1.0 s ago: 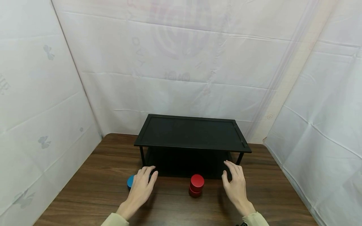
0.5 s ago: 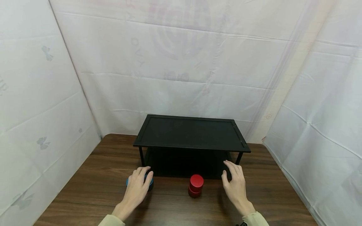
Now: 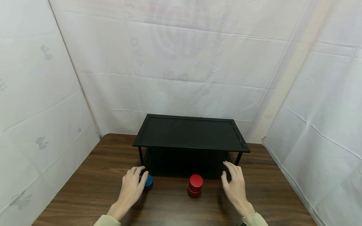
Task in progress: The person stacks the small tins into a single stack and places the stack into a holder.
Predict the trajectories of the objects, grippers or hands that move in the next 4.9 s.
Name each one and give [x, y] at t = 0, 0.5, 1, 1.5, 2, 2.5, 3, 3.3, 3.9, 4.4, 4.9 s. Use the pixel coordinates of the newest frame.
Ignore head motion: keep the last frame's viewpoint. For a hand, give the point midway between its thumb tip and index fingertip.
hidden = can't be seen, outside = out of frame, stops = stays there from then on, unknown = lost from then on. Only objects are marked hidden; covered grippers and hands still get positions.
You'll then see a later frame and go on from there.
left hand: [142, 170] [138, 170] [135, 173] [132, 180] [129, 182] [127, 183] stops
right hand: [220, 168] [219, 168] [218, 168] [216, 170] [201, 180] [193, 185] [190, 185] stops

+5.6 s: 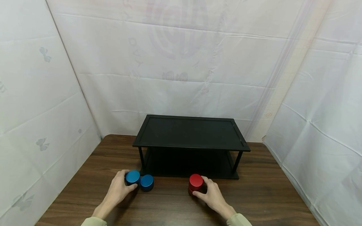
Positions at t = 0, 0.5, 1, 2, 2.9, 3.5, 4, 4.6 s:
small blue round tin: [133, 178] [134, 177] [136, 175] [142, 173] [147, 172] [150, 171] [153, 171] [155, 171]
left hand: [127, 180] [129, 178] [130, 176] [137, 174] [142, 172] [145, 172] [148, 171] [151, 171]

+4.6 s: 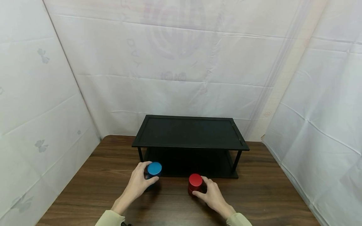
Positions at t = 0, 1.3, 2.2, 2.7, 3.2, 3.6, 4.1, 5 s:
small blue round tin: [154, 171] [159, 170] [162, 170] [163, 169] [165, 169] [167, 169] [169, 168] [175, 169]
left hand: [150, 171] [155, 170] [158, 170] [159, 170] [161, 170] [163, 169] [166, 169] [171, 169]

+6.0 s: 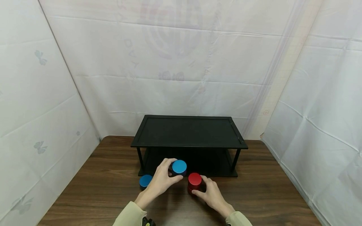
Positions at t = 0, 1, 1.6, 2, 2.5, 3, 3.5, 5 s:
small blue round tin: [179, 169] [184, 169] [187, 170] [189, 171] [192, 173] [194, 174] stops
left hand: [175, 169] [180, 170] [183, 171] [185, 172] [189, 174] [191, 175] stops

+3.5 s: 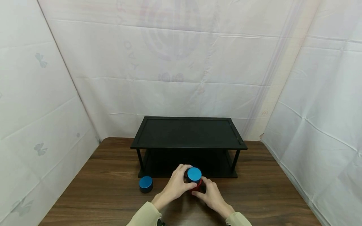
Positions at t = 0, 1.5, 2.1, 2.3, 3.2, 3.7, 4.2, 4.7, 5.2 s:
left hand: [191, 176] [192, 177] [192, 177] [192, 177] [188, 175] [185, 175] [180, 175] [178, 175] [174, 174]

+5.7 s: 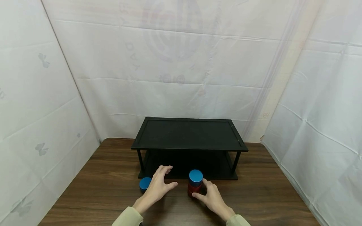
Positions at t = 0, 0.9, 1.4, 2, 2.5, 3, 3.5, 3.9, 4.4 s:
left hand: [171, 176] [164, 175] [159, 174] [156, 175] [154, 177] [152, 180] [149, 182] [145, 183] [141, 184]

